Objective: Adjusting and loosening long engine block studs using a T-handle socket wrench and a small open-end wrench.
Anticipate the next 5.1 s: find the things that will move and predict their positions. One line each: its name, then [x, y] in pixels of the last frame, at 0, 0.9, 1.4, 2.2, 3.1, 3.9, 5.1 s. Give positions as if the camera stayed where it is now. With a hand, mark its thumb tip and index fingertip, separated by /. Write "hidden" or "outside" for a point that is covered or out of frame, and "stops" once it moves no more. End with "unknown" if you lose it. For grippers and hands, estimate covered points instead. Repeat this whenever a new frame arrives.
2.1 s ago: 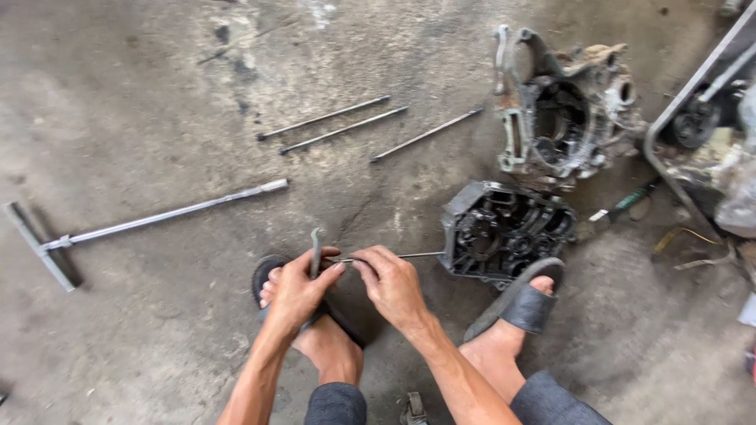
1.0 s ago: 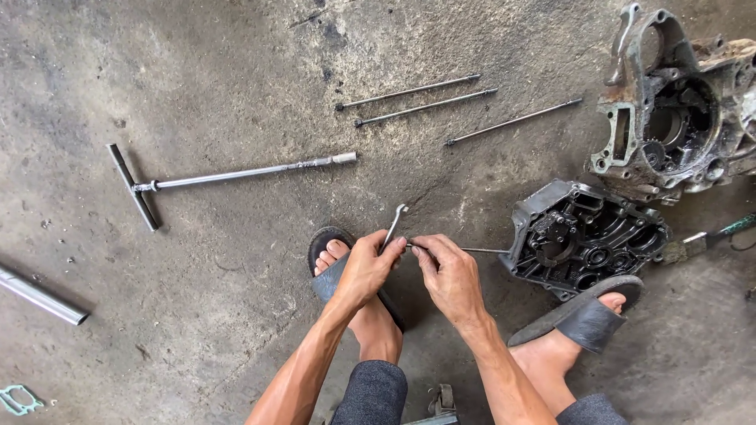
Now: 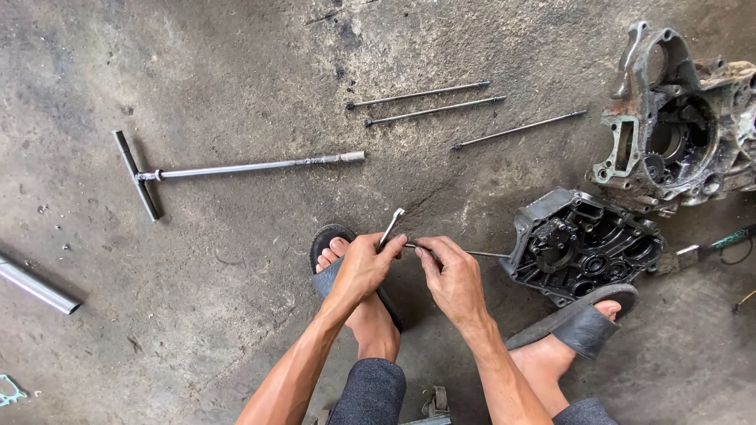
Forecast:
left hand: [408, 240]/[397, 255] [385, 245]/[388, 245] [388, 228]/[394, 239] [394, 240]/[397, 241] [398, 239]/[397, 244] [392, 236]/[397, 250] [401, 243]/[398, 251]

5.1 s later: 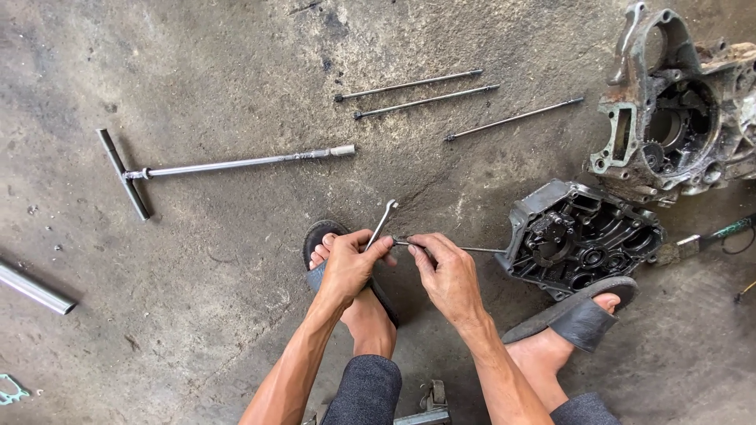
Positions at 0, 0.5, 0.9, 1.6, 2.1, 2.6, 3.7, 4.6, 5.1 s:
T-handle socket wrench: [236, 164] [236, 164] [236, 164] [236, 164] [236, 164] [236, 164] [235, 171] [223, 188] [246, 230]
small open-end wrench: [378, 230] [375, 231] [374, 229] [378, 229] [386, 231] [353, 211] [408, 277] [393, 269] [388, 266]
left hand: [393, 239]/[391, 247] [392, 241]/[389, 236] [393, 244]/[388, 232] [395, 240]/[392, 240] [392, 244]/[389, 249] [360, 237]/[358, 220] [93, 178]/[88, 182] [70, 172]/[90, 180] [127, 187]/[143, 195]
right hand: [412, 245]/[407, 241] [412, 245]/[407, 242] [411, 246]/[406, 243] [412, 246]/[406, 242] [412, 249]/[407, 245] [410, 241]/[410, 233] [400, 280]/[402, 287] [384, 277]/[389, 279] [378, 277]/[384, 258]

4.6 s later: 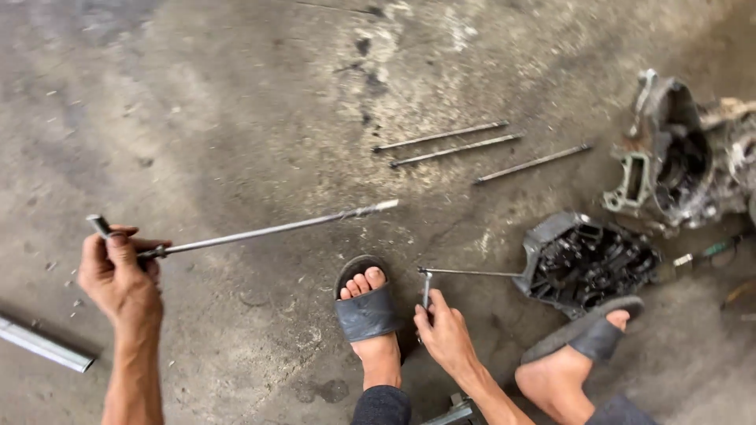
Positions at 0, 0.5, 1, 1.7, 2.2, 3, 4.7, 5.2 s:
T-handle socket wrench: [260, 233] [276, 270] [284, 269] [288, 268] [287, 269] [292, 268] [273, 292] [234, 251]
small open-end wrench: [426, 301] [420, 298] [417, 296] [418, 295] [420, 295] [421, 302] [459, 335] [410, 321]
left hand: [116, 233]/[134, 237] [162, 239]/[177, 244] [179, 232]/[191, 238] [188, 226]/[200, 235] [191, 230]/[201, 239] [192, 229]/[196, 249] [276, 270]/[266, 279] [121, 276]/[101, 269]
right hand: [418, 309]/[422, 311] [412, 310]/[415, 290] [411, 306]/[416, 290] [412, 302]/[417, 298] [413, 302]/[418, 296] [417, 301]/[412, 296] [461, 312]/[461, 363] [409, 327]/[396, 332]

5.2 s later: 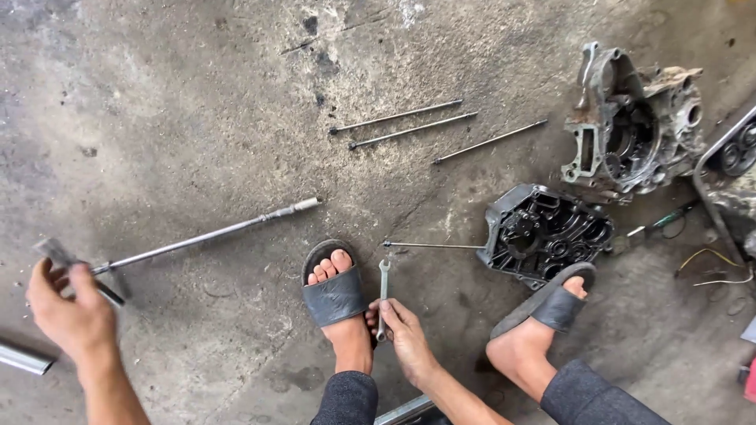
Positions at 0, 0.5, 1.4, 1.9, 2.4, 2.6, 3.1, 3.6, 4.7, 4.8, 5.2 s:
small open-end wrench: [383, 299] [373, 270] [384, 269] [389, 264] [402, 249] [407, 244] [412, 238] [363, 174] [377, 217] [377, 214] [392, 201]
long engine stud: [435, 246] [435, 246] [453, 242] [455, 241] [460, 235] [461, 231] [459, 225] [440, 264] [435, 212] [435, 209] [443, 205]
left hand: [76, 266]/[53, 260] [365, 305]/[362, 276] [383, 304]/[380, 275] [395, 300]/[394, 273] [408, 288]/[414, 275] [410, 282]/[419, 267] [423, 275]/[424, 257] [330, 184]/[335, 210] [373, 250]/[376, 228] [376, 246]/[379, 225] [392, 226]/[397, 208]
right hand: [382, 305]/[369, 311] [385, 272]/[385, 278] [396, 243]/[392, 233] [397, 243]/[391, 233] [402, 239]/[398, 233] [403, 236]/[398, 230] [403, 235]/[397, 229] [385, 280]/[385, 280] [386, 201]/[381, 193] stops

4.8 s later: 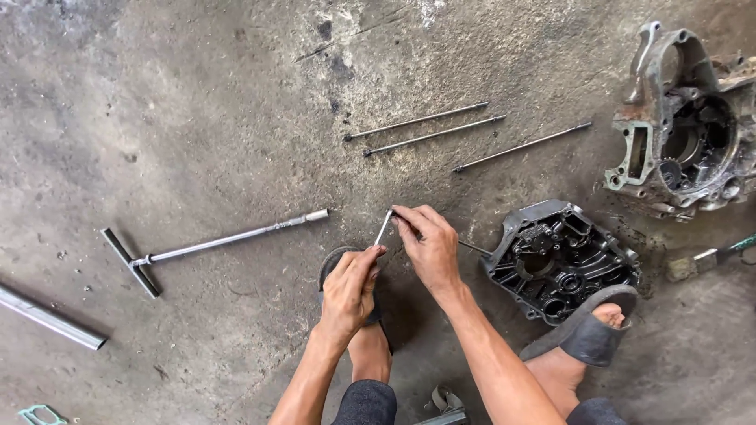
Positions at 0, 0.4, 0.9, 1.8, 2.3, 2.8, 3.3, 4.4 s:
small open-end wrench: [380, 235] [393, 224] [423, 224] [388, 294] [399, 295] [419, 246] [461, 259] [385, 270]
long engine stud: [441, 234] [443, 234] [490, 272] [486, 293] [467, 296] [467, 303] [465, 296] [455, 302]
dark crankcase half: [562, 261] [562, 261] [604, 272] [600, 285] [596, 284] [594, 285] [585, 278] [581, 278]
left hand: [378, 268]/[382, 247] [392, 250]/[399, 231] [435, 160]/[440, 166] [363, 303]/[367, 251] [365, 272]/[366, 236] [364, 267]/[357, 222] [449, 258]/[484, 255] [385, 229]/[409, 200]
right hand: [395, 218]/[391, 210] [396, 218]/[395, 212] [438, 264]/[437, 255] [431, 289]/[432, 280] [413, 298]/[421, 292] [406, 317]/[417, 300] [405, 298]/[409, 293] [395, 310]/[396, 292]

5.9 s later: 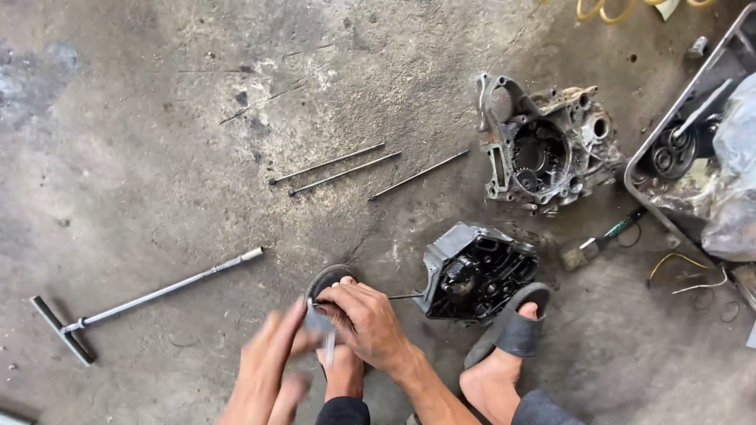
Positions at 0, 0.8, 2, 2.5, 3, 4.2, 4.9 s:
small open-end wrench: [323, 331] [302, 278] [304, 265] [319, 337] [307, 340] [296, 299] [307, 336]
dark crankcase half: [478, 273] [479, 271] [476, 268] [485, 263] [482, 263] [483, 262] [461, 264]
left hand: [290, 379]/[294, 302] [295, 238]/[286, 197] [307, 235]/[301, 185] [285, 379]/[288, 314] [286, 357]/[287, 307] [280, 286]/[282, 255] [280, 338]/[286, 300]

